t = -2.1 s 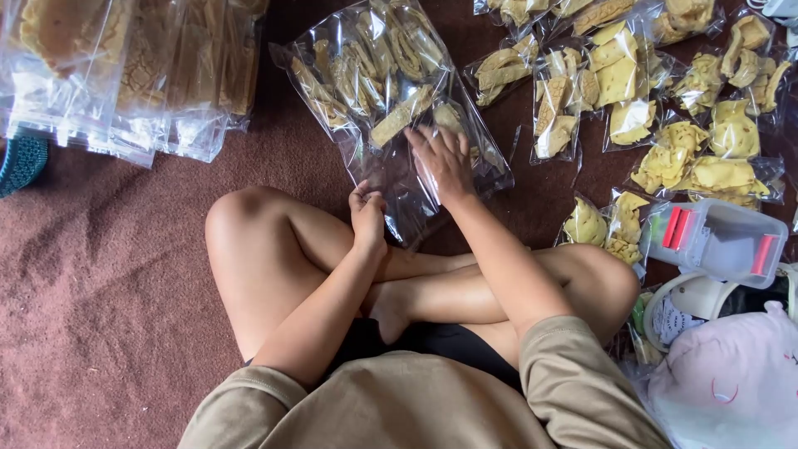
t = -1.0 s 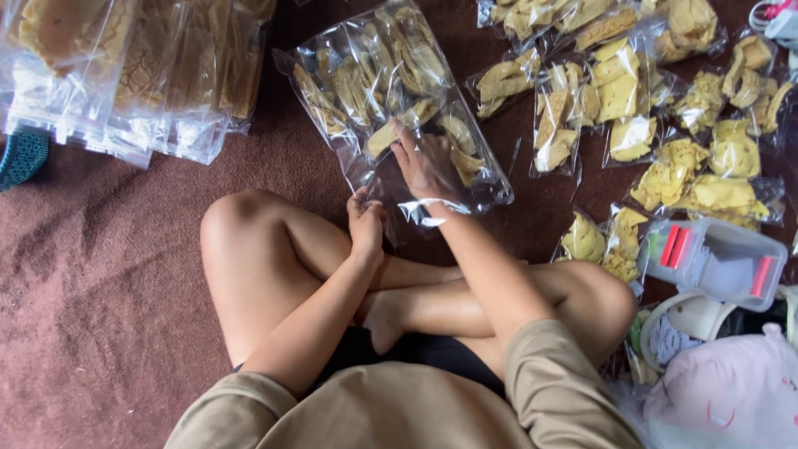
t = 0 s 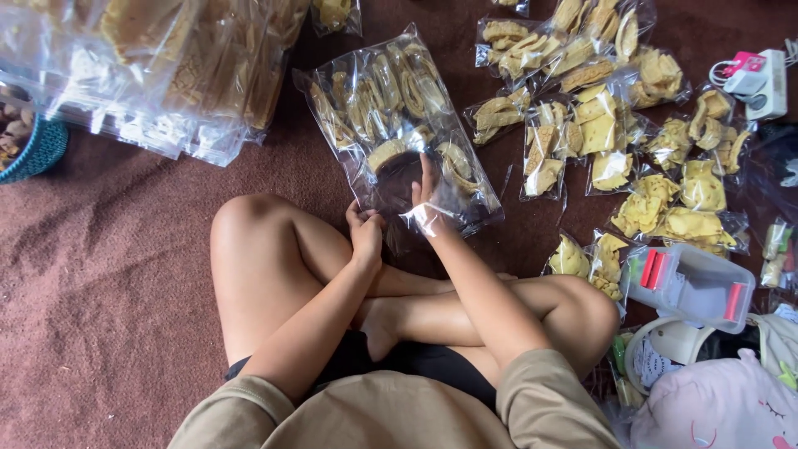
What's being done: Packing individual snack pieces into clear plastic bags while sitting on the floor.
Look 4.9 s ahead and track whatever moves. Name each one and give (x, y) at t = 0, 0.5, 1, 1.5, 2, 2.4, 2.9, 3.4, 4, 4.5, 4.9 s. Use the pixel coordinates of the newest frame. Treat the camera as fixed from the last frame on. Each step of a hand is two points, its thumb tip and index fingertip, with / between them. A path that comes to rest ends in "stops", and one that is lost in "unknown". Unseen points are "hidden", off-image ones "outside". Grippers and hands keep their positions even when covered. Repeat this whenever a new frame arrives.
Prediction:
small packet with ridged cracker and chips: (542, 160) (542, 160) (542, 160) (542, 160) (542, 160) (543, 154) (399, 202) (398, 229) (405, 240) stops
left hand: (383, 223)/(360, 201) (346, 271)/(344, 240) (336, 340)/(318, 309) (354, 264)/(321, 225) (370, 214)/(348, 184) (378, 221)/(366, 186) (387, 242)/(384, 216) (271, 143)/(311, 186) (274, 149)/(312, 190) (408, 283)/(407, 256) (408, 280)/(405, 258)
right hand: (416, 181)/(422, 153) (545, 269)/(550, 255) (529, 297)/(533, 292) (534, 283)/(539, 281) (528, 261)/(528, 255) (543, 171)/(563, 166) (413, 239)/(414, 220) (411, 236)/(394, 218) (404, 242)/(399, 233) stops

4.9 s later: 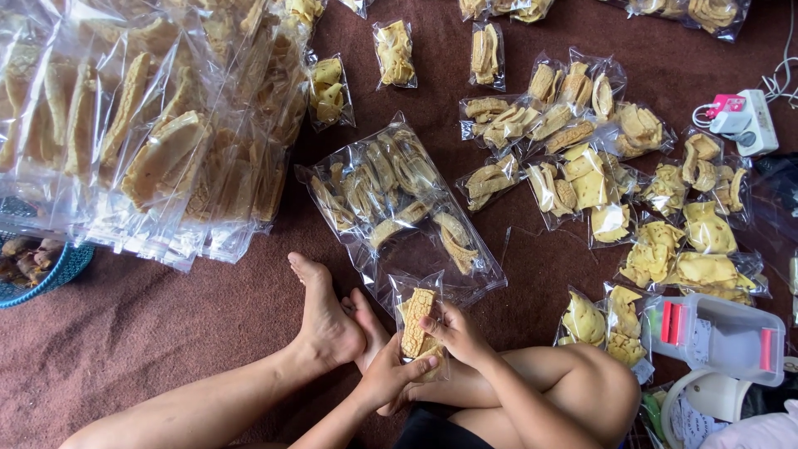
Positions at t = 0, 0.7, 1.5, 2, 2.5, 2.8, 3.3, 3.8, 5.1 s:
small packet with ridged cracker and chips: (420, 326) (398, 300) (423, 295) stops
left hand: (429, 360)/(424, 334) (301, 256)/(309, 278) (350, 302)/(334, 261) (324, 281)/(296, 267) (320, 318)/(325, 325) (324, 324)/(329, 330) (327, 322)/(326, 321) stops
right hand: (423, 324)/(417, 313) (408, 330)/(402, 320) (434, 305)/(427, 299) (431, 309)/(424, 299) (428, 309)/(422, 300) (425, 314)/(420, 304) (428, 311)/(427, 305) stops

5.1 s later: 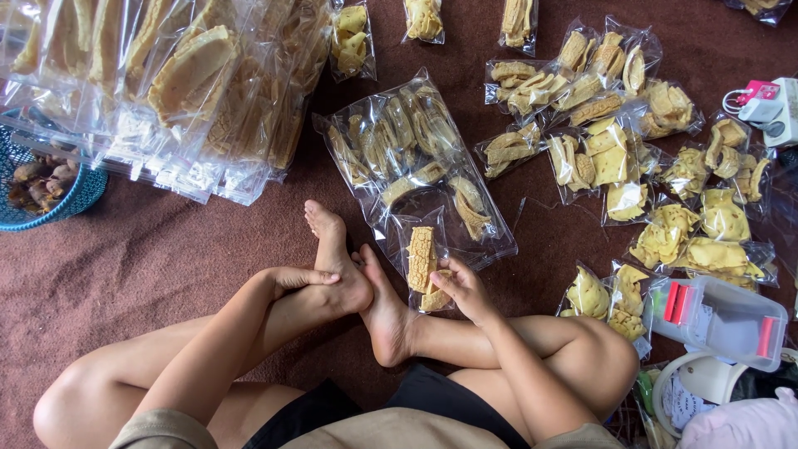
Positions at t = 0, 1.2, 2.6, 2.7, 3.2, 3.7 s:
small packet with ridged cracker and chips: (425, 263) (515, 243) (515, 243) (515, 243) (519, 249) (558, 284)
right hand: (435, 276)/(434, 271) (366, 256)/(334, 262) (456, 218)/(464, 208) (514, 198)/(539, 177) (513, 219)/(530, 215) (563, 222)/(569, 225)

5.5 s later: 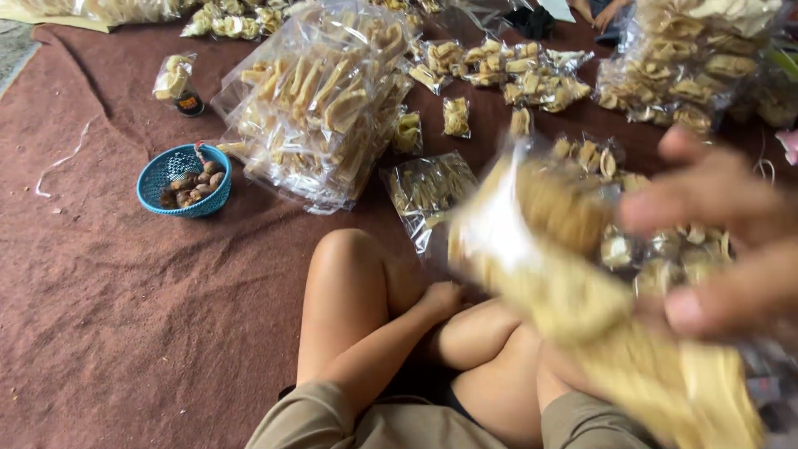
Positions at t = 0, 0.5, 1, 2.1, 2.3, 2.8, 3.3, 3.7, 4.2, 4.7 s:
small packet with ridged cracker and chips: (592, 306) hidden hidden (689, 165) (717, 196) (729, 189) (690, 183) (661, 176) (677, 167) (618, 114)
left hand: (468, 307)/(463, 299) (469, 311)/(459, 308) (468, 296)/(462, 291) (462, 296)/(452, 295) (462, 295)/(452, 294) (461, 297)/(451, 295) (460, 298)/(450, 296) (461, 297)/(451, 294) (461, 295)/(452, 292) (471, 285)/(470, 274)

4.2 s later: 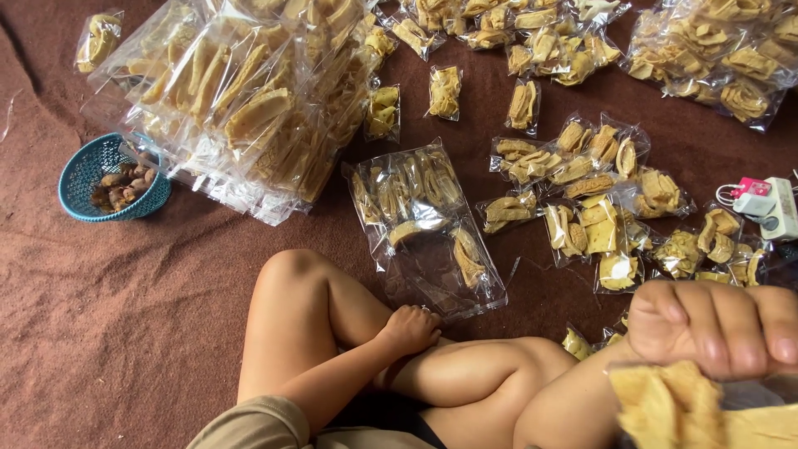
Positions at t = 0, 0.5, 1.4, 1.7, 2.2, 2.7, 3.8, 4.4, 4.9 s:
small packet with ridged cracker and chips: (692, 409) (601, 310) (564, 237) (426, 217) (428, 220) (444, 217) (430, 235) (416, 247) (470, 208)
left hand: (435, 330)/(426, 324) (442, 331)/(444, 315) (395, 239)/(412, 239) (384, 235)/(403, 234) (384, 234)/(405, 234) (388, 239)/(411, 237) (398, 239)/(415, 240) (382, 229)/(402, 233) (378, 227)/(402, 229)
right hand: (797, 362)/(783, 354) (632, 278)/(634, 248) (535, 245)/(533, 222) (448, 227)/(446, 220) (449, 221)/(446, 218) (453, 230)/(453, 230) (468, 218)/(467, 209) (443, 225)/(446, 229) (483, 208)/(486, 208)

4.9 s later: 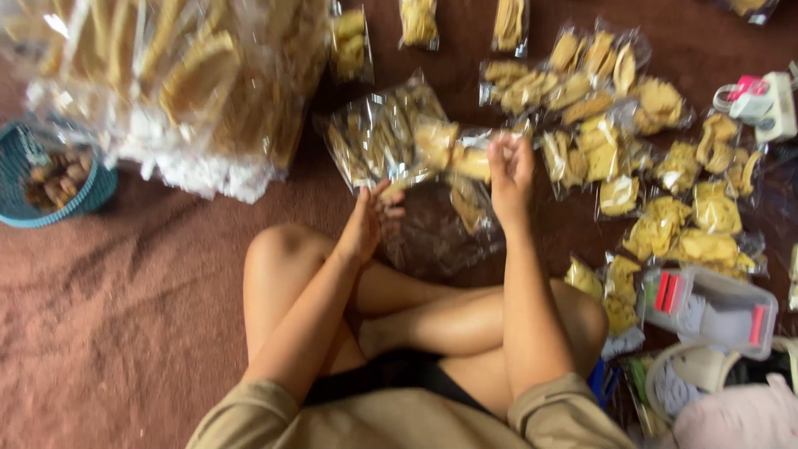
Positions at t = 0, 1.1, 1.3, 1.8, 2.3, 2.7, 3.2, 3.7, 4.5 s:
small packet with ridged cracker and chips: (464, 150) (571, 245) (591, 260) (465, 250) (447, 205) (438, 199) (442, 190) (450, 185) (441, 203)
left hand: (361, 186)/(388, 181) (414, 242)/(426, 210) (415, 237)/(412, 224) (431, 235)/(426, 230) (438, 244)/(436, 237) (401, 228)/(392, 210) (404, 229)/(403, 231) (403, 211)/(401, 223) (386, 221)/(394, 223)
right hand: (479, 148)/(482, 146) (587, 251)/(599, 234) (615, 256)/(623, 239) (471, 242)/(468, 227) (459, 237)/(456, 209) (433, 223)/(451, 189) (440, 208)/(456, 178) (446, 208)/(464, 188) (443, 200)/(453, 202)

